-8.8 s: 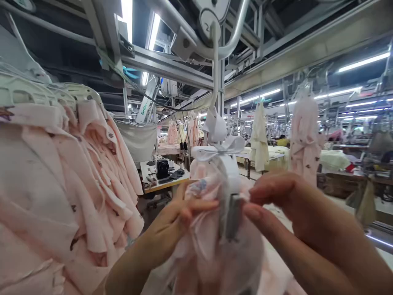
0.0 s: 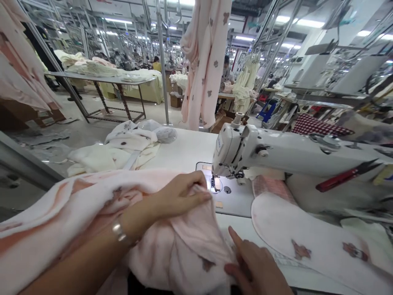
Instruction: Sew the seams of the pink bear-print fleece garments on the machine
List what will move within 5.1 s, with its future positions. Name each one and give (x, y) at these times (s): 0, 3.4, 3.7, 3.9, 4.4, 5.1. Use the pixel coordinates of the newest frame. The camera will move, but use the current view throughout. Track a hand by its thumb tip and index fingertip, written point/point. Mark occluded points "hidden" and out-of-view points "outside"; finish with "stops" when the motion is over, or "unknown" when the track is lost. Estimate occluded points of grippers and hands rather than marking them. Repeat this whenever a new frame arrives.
pink bear-print fleece garment: (135, 213) (135, 207) (139, 200) (140, 198) (142, 197) (146, 208)
left hand: (206, 192)/(203, 197) (207, 187)/(207, 187) (215, 209)/(214, 191) (217, 208)/(216, 189) (216, 203)/(213, 202) (220, 236)/(220, 233)

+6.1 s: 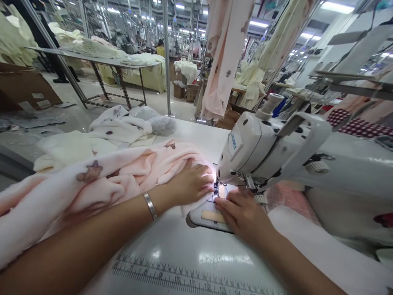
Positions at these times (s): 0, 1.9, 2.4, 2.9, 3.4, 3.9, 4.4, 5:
pink bear-print fleece garment: (117, 180) outside hidden (98, 235) (98, 238) (118, 205) (126, 216) (130, 205)

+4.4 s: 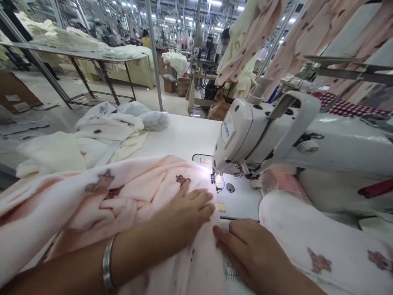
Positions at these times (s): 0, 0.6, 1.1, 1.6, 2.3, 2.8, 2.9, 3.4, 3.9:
pink bear-print fleece garment: (123, 213) (126, 203) (113, 198) (118, 179) (113, 202) (113, 188) (112, 184) (123, 179) (124, 179)
left hand: (205, 215)/(213, 213) (208, 184)/(209, 186) (203, 182)/(205, 178) unknown
right hand: (223, 236)/(217, 234) (219, 203)/(215, 203) (215, 203)/(219, 208) (229, 201)/(222, 198) (217, 217)/(214, 221) (221, 211)/(213, 207) (220, 202)/(212, 200) (220, 202)/(212, 201) (233, 183)/(227, 186)

